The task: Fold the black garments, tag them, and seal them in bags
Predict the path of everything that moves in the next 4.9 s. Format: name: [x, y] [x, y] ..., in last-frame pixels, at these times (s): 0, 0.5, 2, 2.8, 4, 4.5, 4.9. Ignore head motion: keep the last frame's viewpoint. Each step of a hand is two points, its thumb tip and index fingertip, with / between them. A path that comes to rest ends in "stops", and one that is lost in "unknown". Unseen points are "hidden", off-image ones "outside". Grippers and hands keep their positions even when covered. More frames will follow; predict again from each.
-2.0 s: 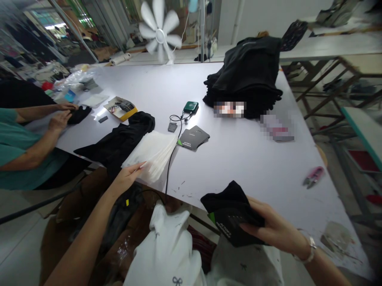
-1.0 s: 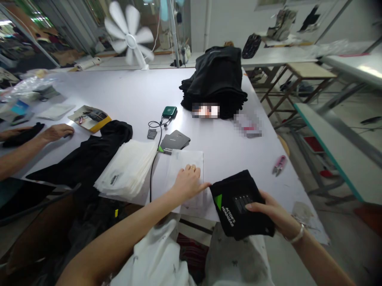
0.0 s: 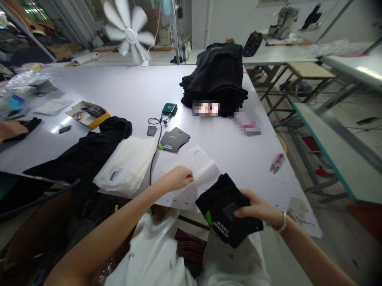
folded black garment with tag card: [227, 211] [214, 213] [214, 215] [214, 215] [226, 215] [223, 221] [247, 207]
frosted ROCKBROS zip bag: [192, 175] [192, 177] [180, 196] [188, 178] [193, 178] [196, 186] [197, 190]
left hand: [193, 179]/[192, 182] [193, 191]/[190, 192] [195, 195]/[197, 194] [195, 191]/[196, 188] [199, 189]/[197, 189] [192, 177]/[191, 175] [207, 195]/[212, 187]
right hand: [237, 214]/[225, 199] [229, 221]/[204, 205] [225, 218]/[204, 209] [222, 218]/[207, 209] [230, 214]/[213, 205] [224, 221]/[212, 215] [257, 198]/[252, 194]

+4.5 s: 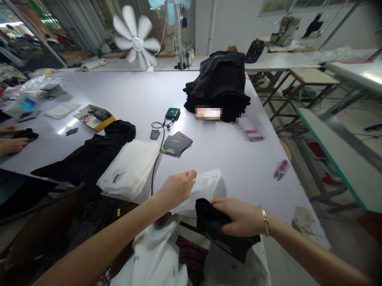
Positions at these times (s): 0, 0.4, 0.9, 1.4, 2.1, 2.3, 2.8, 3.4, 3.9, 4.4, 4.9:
folded black garment with tag card: [226, 229] [250, 214] [270, 197] [263, 195] [226, 200] [217, 200] [223, 222] [210, 229] [220, 225] [217, 205] [223, 210]
frosted ROCKBROS zip bag: [198, 191] [199, 195] [189, 176] [182, 166] [184, 196] [179, 193] [181, 199] [174, 205] [188, 193] [179, 181] [177, 176]
left hand: [194, 182]/[193, 180] [209, 201]/[214, 193] [198, 183]/[212, 175] [192, 169]/[193, 155] [197, 174]/[203, 166] [198, 167]/[211, 164] [201, 168]/[201, 169] [199, 161]/[198, 162] [185, 152]/[185, 153] [195, 177]/[191, 167] [184, 191]/[180, 188]
right hand: [226, 228]/[214, 221] [260, 206]/[255, 201] [278, 198]/[272, 194] [273, 196]/[265, 196] [232, 194]/[225, 187] [223, 192]/[215, 186] [230, 214]/[220, 206] [216, 225]/[198, 207] [224, 217]/[208, 200] [221, 197]/[218, 192] [227, 204]/[220, 192]

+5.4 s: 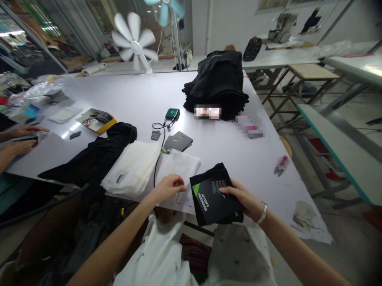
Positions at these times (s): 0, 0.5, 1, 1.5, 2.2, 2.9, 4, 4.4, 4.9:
folded black garment with tag card: [215, 195] [217, 199] [217, 198] [218, 187] [213, 188] [203, 193] [222, 175] [222, 174] [216, 181]
frosted ROCKBROS zip bag: [177, 176] [178, 176] [185, 176] [189, 179] [181, 191] [178, 188] [200, 158] [199, 164] [191, 176]
left hand: [186, 188]/[183, 186] [185, 186]/[185, 187] [191, 188]/[190, 191] [201, 196]/[199, 199] [202, 164]/[201, 163] [211, 165]/[209, 169] [193, 179]/[193, 190] [206, 197]/[203, 208] [213, 189]/[208, 199]
right hand: [221, 189]/[217, 183] [223, 193]/[219, 186] [221, 193]/[217, 186] [222, 181]/[221, 176] [216, 184]/[215, 174] [205, 189]/[206, 178] [224, 170]/[226, 164] [222, 167]/[225, 164] [214, 174]/[215, 168]

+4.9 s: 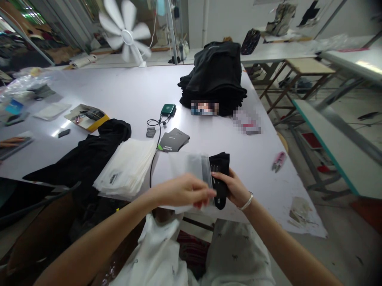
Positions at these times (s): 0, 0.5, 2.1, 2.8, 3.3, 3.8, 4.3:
folded black garment with tag card: [214, 180] [206, 191] [230, 162] [215, 198] [215, 208] [211, 202] [210, 201]
frosted ROCKBROS zip bag: [188, 176] [182, 190] [228, 161] [214, 201] [214, 211] [210, 205] [209, 202]
left hand: [212, 190]/[206, 200] [208, 155]/[196, 168] [221, 191]/[218, 199] [206, 166]/[208, 174] [203, 168]/[206, 176] [199, 164]/[202, 171] [199, 165]/[198, 172]
right hand: [212, 173]/[213, 167] [205, 187]/[206, 174] [236, 160]/[230, 157] [212, 195]/[198, 175] [210, 198]/[198, 180] [211, 182]/[212, 185] [217, 176]/[218, 183]

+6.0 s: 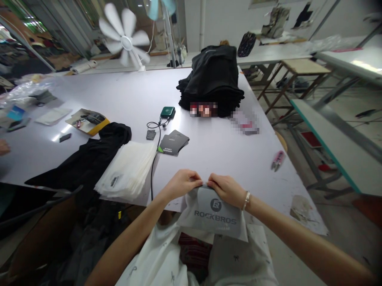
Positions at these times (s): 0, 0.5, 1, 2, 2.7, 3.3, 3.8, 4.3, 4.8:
folded black garment with tag card: [215, 211] [211, 199] [202, 187] [208, 172] [206, 184] [206, 198] [208, 205] [205, 205] [201, 203]
frosted ROCKBROS zip bag: [215, 212] [209, 201] [202, 189] [208, 173] [206, 185] [205, 200] [207, 206] [205, 205] [201, 204]
left hand: [203, 182]/[202, 184] [207, 182]/[209, 179] [194, 169]/[192, 169] [200, 187]/[201, 175] [195, 171]/[197, 165] [193, 165]/[198, 175] [202, 178]/[204, 182] [197, 175]/[197, 177] [193, 169]/[194, 172]
right hand: [208, 182]/[209, 186] [212, 176]/[212, 181] [232, 171]/[219, 168] [219, 183]/[221, 169] [225, 181]/[230, 160] [201, 173]/[203, 177] [205, 182]/[213, 188] [215, 183]/[218, 188] [205, 177]/[205, 181]

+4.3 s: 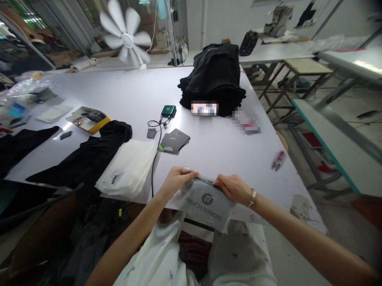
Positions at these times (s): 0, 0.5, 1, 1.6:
folded black garment with tag card: [206, 203] [202, 201] [205, 205] [197, 203]
frosted ROCKBROS zip bag: [205, 204] [201, 203] [204, 207] [196, 205]
left hand: [198, 174]/[198, 176] [194, 168]/[195, 171] [192, 165]/[195, 173] [186, 163]/[188, 169]
right hand: [216, 182]/[218, 187] [206, 176]/[206, 180] [195, 167]/[194, 166] [202, 180]/[202, 180]

